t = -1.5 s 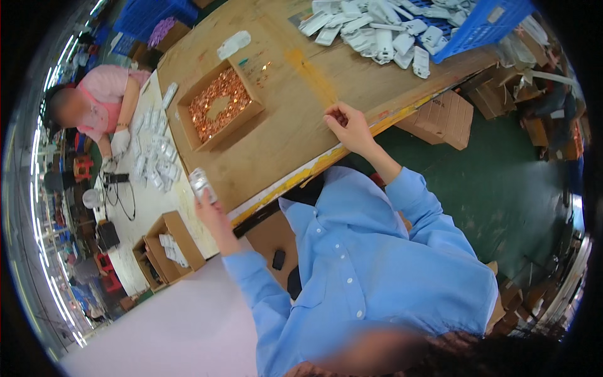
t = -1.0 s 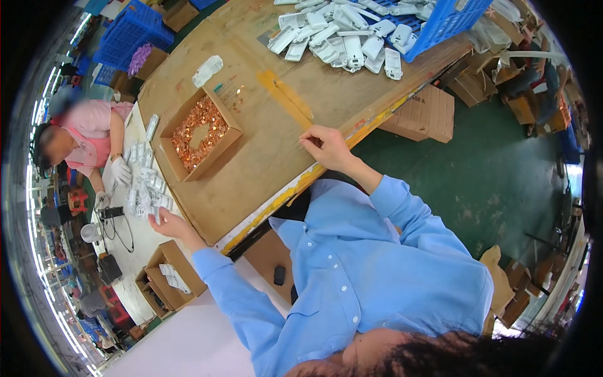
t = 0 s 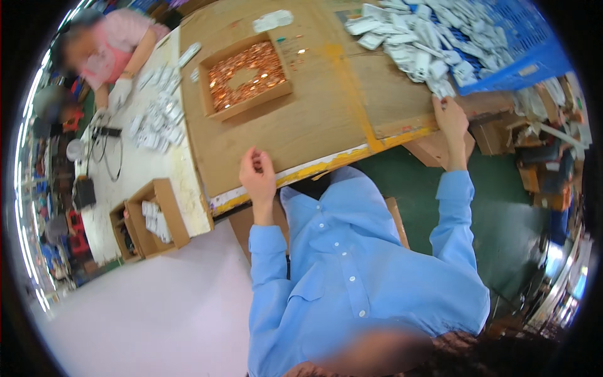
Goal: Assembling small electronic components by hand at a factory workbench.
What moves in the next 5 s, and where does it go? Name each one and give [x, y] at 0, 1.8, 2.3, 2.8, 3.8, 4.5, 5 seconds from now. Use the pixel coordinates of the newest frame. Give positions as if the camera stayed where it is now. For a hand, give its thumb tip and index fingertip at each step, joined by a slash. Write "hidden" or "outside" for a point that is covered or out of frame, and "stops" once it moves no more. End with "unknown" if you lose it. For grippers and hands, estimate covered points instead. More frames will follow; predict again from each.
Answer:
white plastic casing: [441, 89] [283, 134] stops
small copper contact: hidden hidden hidden hidden hidden [376, 187] [365, 195]
right hand: [434, 97]/[443, 104] [238, 78]/[236, 72] [243, 73]/[239, 70] [244, 69]/[250, 65] [272, 78]/[277, 76] [380, 179]/[374, 177] [369, 190]/[362, 184]

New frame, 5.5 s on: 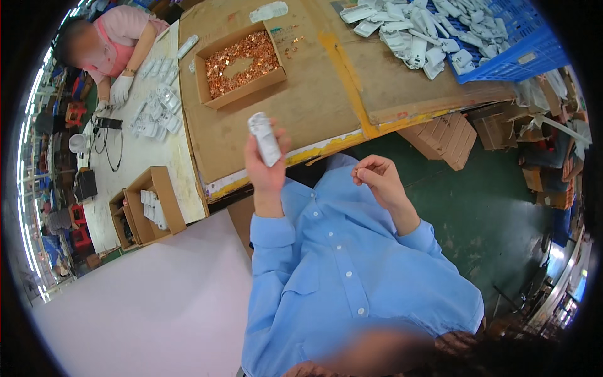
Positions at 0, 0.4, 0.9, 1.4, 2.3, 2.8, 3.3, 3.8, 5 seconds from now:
white plastic casing: [265, 139] [320, 157] [328, 164] [331, 165] [326, 167] [330, 167] [331, 169] [334, 169] [151, 131]
small copper contact: [356, 173] [335, 159] hidden hidden hidden hidden hidden hidden hidden
left hand: [249, 137]/[260, 119] [303, 145]/[325, 137] [322, 159]/[330, 148] [329, 166]/[336, 156] [328, 168]/[334, 161] [331, 167]/[337, 162] [335, 171]/[338, 163] [336, 172]/[340, 164] [152, 126]/[151, 132]
right hand: [360, 172]/[358, 167] [344, 163]/[342, 156] [334, 158]/[335, 151] [336, 164]/[342, 150] [334, 163]/[340, 154] [337, 163]/[344, 155] [339, 167]/[345, 157] [341, 168]/[347, 159] [338, 111]/[342, 108]

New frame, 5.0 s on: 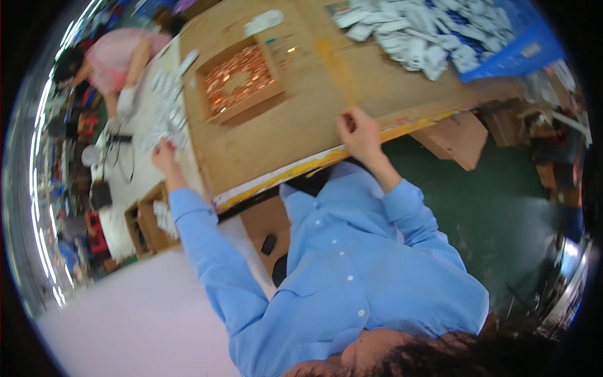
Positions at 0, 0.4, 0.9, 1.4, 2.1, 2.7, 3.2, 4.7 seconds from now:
white plastic casing: [164, 139] [180, 132] hidden hidden hidden hidden hidden hidden
white plastic casing: hidden hidden hidden hidden [271, 141] [262, 135] [259, 134] [296, 133]
left hand: [165, 134]/[164, 140] [205, 144]/[194, 140] [251, 175]/[239, 167] [251, 176]/[239, 168] [276, 144]/[275, 140] [253, 139]/[248, 128] [253, 141]/[248, 131] [297, 130]/[292, 114]
right hand: [341, 119]/[345, 116] [354, 113]/[359, 106] [373, 22]/[360, 10] [360, 10]/[350, 3] [283, 126]/[278, 116] [245, 64]/[242, 62] [249, 68]/[250, 67] [325, 128]/[327, 127]

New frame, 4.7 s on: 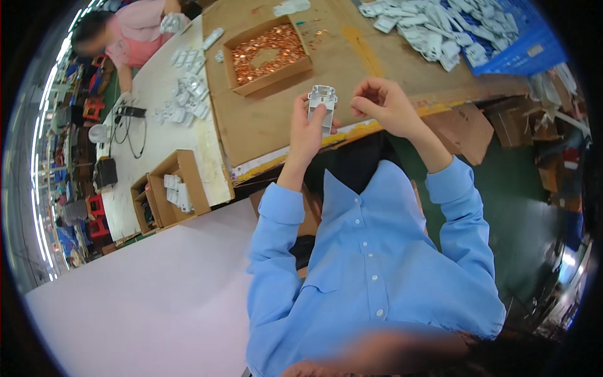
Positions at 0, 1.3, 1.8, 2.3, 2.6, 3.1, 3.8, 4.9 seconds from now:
white plastic casing: [321, 107] [363, 143] [363, 145] [362, 146] [356, 145] [239, 139] [193, 111] [193, 111]
white plastic casing: hidden hidden hidden hidden hidden [377, 10] [379, 12] [281, 107]
left hand: [321, 105]/[315, 92] [360, 141]/[364, 132] [361, 144]/[364, 137] [360, 147]/[362, 139] [356, 144]/[358, 136] [236, 134]/[229, 135] [225, 120]/[204, 117] [281, 102]/[276, 99]
right hand: [353, 101]/[354, 101] [370, 135]/[374, 128] [371, 139]/[376, 131] [368, 143]/[373, 134] [362, 141]/[369, 132] [391, 26]/[379, 14] [398, 8]/[389, 5] [264, 43]/[268, 43]

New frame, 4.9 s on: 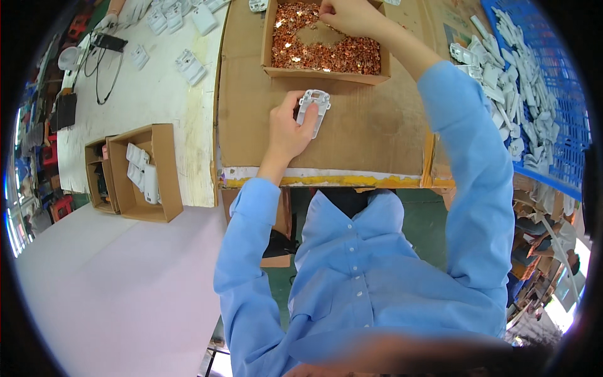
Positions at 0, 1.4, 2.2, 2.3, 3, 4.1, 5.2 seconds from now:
white plastic casing: [314, 111] [314, 114] [315, 115] [315, 116] [311, 109] [402, 198] [397, 213]
left hand: [316, 105]/[310, 97] [314, 104]/[308, 96] [314, 105]/[309, 98] [314, 105]/[309, 98] [308, 99]/[306, 90] [394, 208]/[400, 175] [393, 205]/[397, 199]
right hand: [328, 18]/[330, 19] [334, 23]/[331, 20] [330, 22]/[327, 17] [330, 22]/[327, 17] [375, 68]/[379, 69] [404, 194]/[409, 195] [404, 207]/[412, 203]

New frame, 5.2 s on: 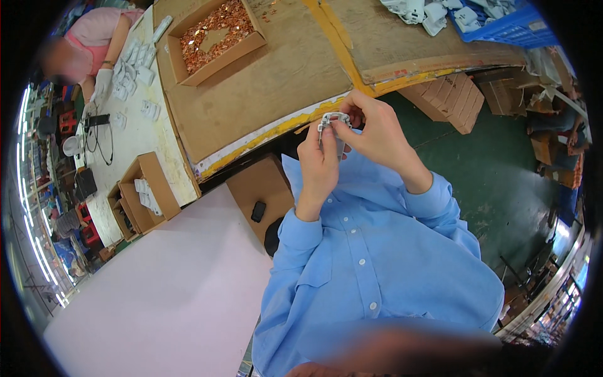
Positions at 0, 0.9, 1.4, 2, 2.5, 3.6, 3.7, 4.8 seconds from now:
white plastic casing: [334, 132] [330, 132] [320, 128] [169, 113] [130, 113] hidden hidden hidden
white plastic casing: hidden hidden hidden hidden hidden [257, 95] [248, 97] [245, 98]
left hand: [329, 127]/[338, 121] [332, 131]/[337, 124] [323, 128]/[325, 122] [170, 115]/[171, 118] [134, 111]/[130, 117] [241, 93]/[235, 89] [236, 94]/[227, 91] [234, 97]/[225, 97]
right hand: [337, 122]/[347, 115] [337, 129]/[344, 118] [324, 123]/[334, 115] [324, 66]/[325, 62] [320, 73]/[321, 69] [273, 111]/[271, 104] [264, 115]/[261, 110] [221, 35]/[220, 29]

